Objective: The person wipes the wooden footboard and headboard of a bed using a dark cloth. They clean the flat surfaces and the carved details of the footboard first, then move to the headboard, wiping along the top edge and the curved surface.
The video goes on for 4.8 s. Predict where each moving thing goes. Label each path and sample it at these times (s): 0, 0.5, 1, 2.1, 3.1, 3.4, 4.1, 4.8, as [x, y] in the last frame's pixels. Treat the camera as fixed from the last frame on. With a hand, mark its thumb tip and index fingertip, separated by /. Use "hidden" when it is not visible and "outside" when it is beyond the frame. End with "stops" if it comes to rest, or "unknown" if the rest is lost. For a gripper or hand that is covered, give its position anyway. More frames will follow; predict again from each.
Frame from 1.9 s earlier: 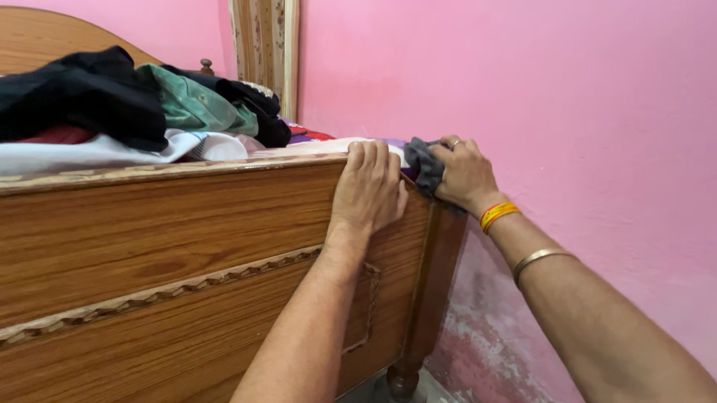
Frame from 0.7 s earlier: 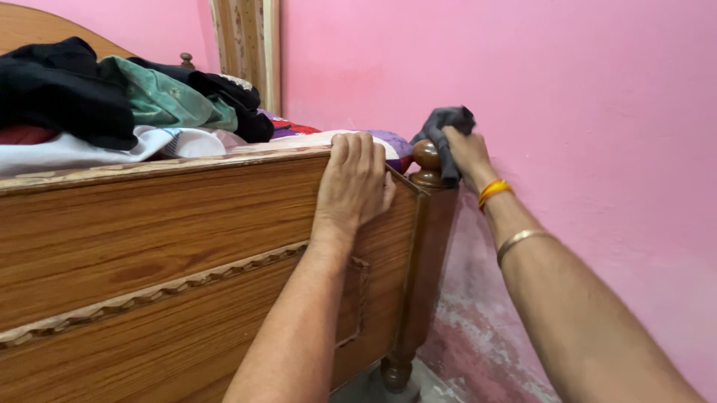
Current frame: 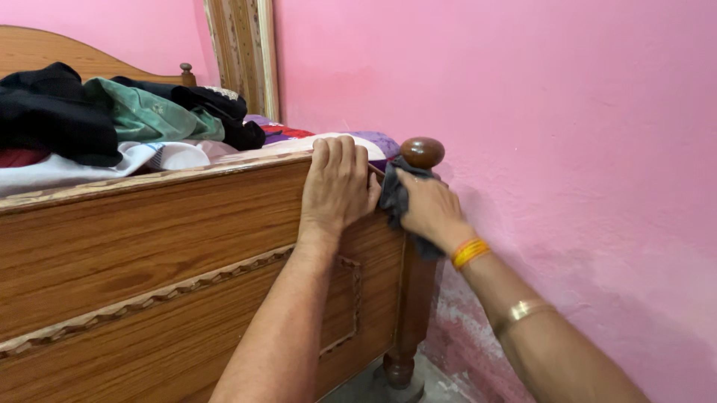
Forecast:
dark grey cloth: [398, 199] [396, 199] [439, 236] [419, 347] [458, 329] [497, 281] [482, 299] [459, 202]
left hand: [371, 175]/[350, 157] [371, 173]/[349, 152] [394, 206]/[385, 181] [425, 256]/[400, 244] [404, 218]/[392, 215] [431, 215]/[399, 207] [462, 240]/[435, 220] [372, 171]/[329, 185]
right hand: [408, 212]/[398, 171] [411, 204]/[395, 165] [449, 232]/[436, 220] [448, 323]/[430, 308] [470, 318]/[475, 279] [506, 284]/[508, 244] [502, 263]/[486, 251] [460, 171]/[460, 185]

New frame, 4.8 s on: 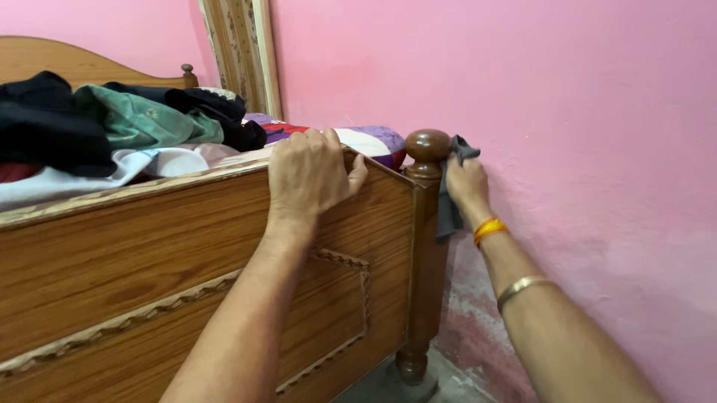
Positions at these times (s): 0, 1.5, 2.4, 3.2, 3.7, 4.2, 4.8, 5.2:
dark grey cloth: [450, 185] [426, 280] [452, 154] [446, 167] [446, 168] [434, 171] [405, 167] [403, 167]
left hand: [360, 154]/[318, 169] [401, 264]/[397, 276] [350, 151]/[309, 165] [349, 150]/[310, 165] [353, 148]/[314, 165] [353, 159]/[321, 150] [351, 181]/[331, 127] [347, 180]/[326, 128]
right hand: [450, 153]/[451, 168] [468, 275]/[433, 262] [454, 166]/[443, 155] [440, 171]/[439, 160] [452, 175]/[443, 160] [435, 182]/[429, 163] [414, 186]/[399, 165] [414, 177]/[398, 157]

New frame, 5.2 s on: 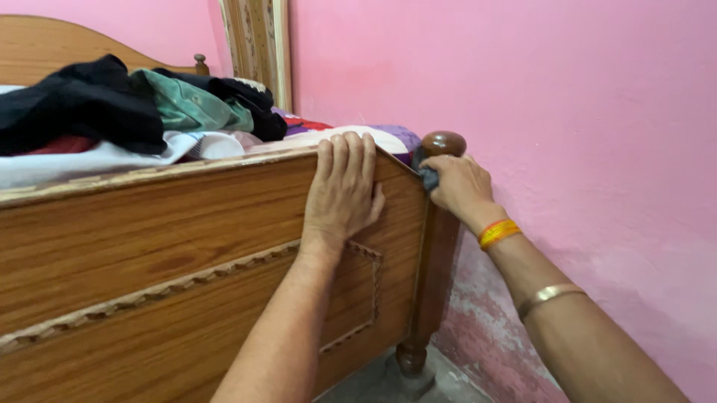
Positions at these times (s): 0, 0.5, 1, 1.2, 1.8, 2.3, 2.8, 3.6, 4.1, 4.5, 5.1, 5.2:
dark grey cloth: [427, 174] [432, 256] [441, 230] [431, 246] [457, 247] [455, 266] [455, 244] [486, 220] [475, 264] [486, 242] [488, 248] [483, 249]
left hand: [376, 184]/[359, 132] [380, 183]/[362, 129] [383, 185]/[364, 130] [384, 184]/[365, 128] [389, 184]/[366, 130] [390, 186]/[367, 134] [393, 187]/[370, 134] [398, 185]/[377, 133] stops
right hand: [438, 184]/[423, 164] [432, 269]/[420, 252] [438, 252]/[430, 235] [447, 270]/[428, 250] [447, 268]/[460, 230] [443, 287]/[451, 247] [444, 272]/[452, 227] [493, 207]/[481, 212] [469, 257]/[462, 257] [483, 248]/[478, 242] [481, 252]/[479, 248] [472, 254]/[474, 249]

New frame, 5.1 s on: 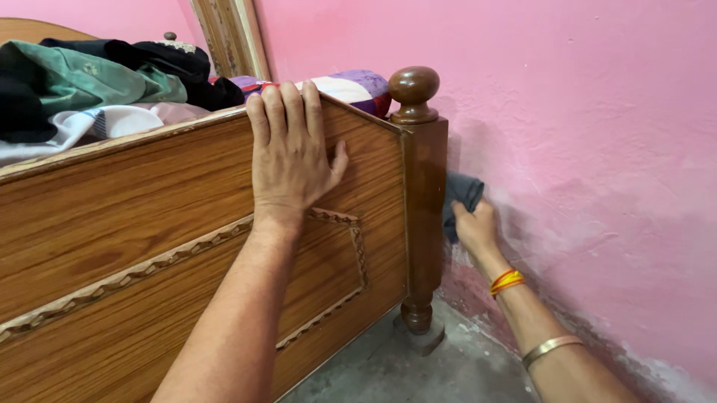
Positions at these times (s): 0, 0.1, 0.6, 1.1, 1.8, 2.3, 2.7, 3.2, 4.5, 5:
dark grey cloth: [460, 198] [455, 200] [472, 145] [418, 209] [407, 225] [402, 256] [405, 219] [400, 142] [448, 233] [421, 288]
left hand: [338, 139]/[297, 82] [337, 139]/[296, 82] [335, 136]/[290, 78] [334, 142]/[290, 85] [336, 132]/[296, 73] [336, 135]/[296, 79] [339, 140]/[300, 83] [338, 139]/[299, 80] [436, 150]/[434, 108] [433, 154]/[426, 120]
right hand: [452, 204]/[451, 200] [443, 207]/[447, 201] [457, 165]/[471, 141] [418, 223]/[414, 192] [410, 240]/[404, 216] [415, 269]/[401, 244] [410, 240]/[403, 204] [406, 157]/[401, 129] [441, 235]/[451, 229] [417, 283]/[438, 281]

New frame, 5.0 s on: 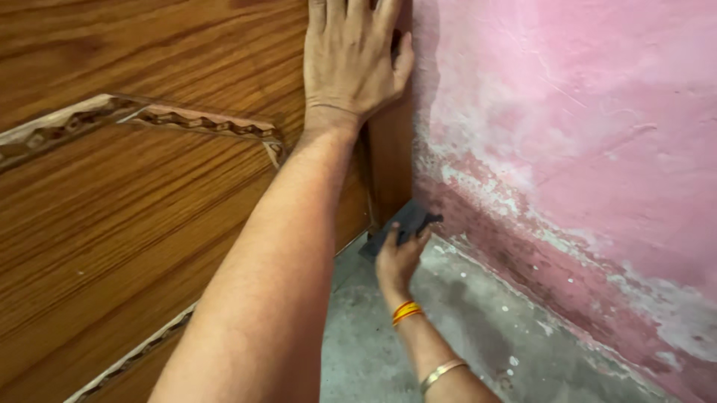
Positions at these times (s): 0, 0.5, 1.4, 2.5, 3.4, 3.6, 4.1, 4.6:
dark grey cloth: [401, 227] [402, 236] [412, 226] [401, 239] [372, 251] [371, 246] [406, 229] [382, 253]
left hand: [406, 35]/outside [414, 37]/outside [415, 70]/[410, 15] [415, 111]/[425, 48] [369, 212]/[402, 183] [369, 211]/[400, 183] [363, 210]/[394, 185] [369, 212]/[394, 189]
right hand: [396, 222]/[420, 217] [393, 236]/[419, 230] [412, 219]/[423, 220] [384, 256]/[396, 240] [366, 280]/[366, 245] [372, 260]/[365, 239] [394, 236]/[402, 220] [376, 255]/[392, 252]

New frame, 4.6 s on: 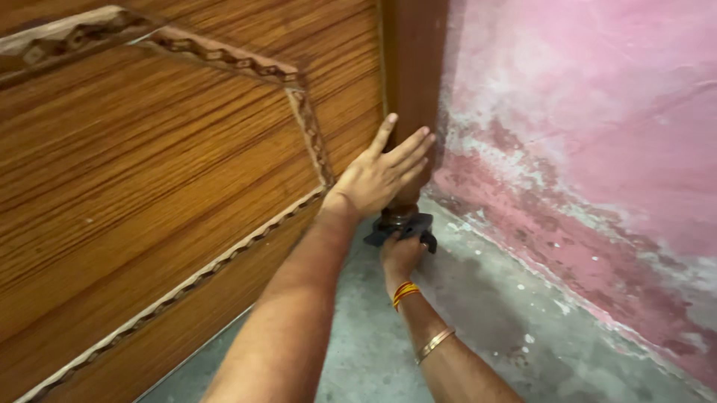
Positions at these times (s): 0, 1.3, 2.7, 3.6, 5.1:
dark grey cloth: [403, 228] hidden [136, 8] hidden hidden

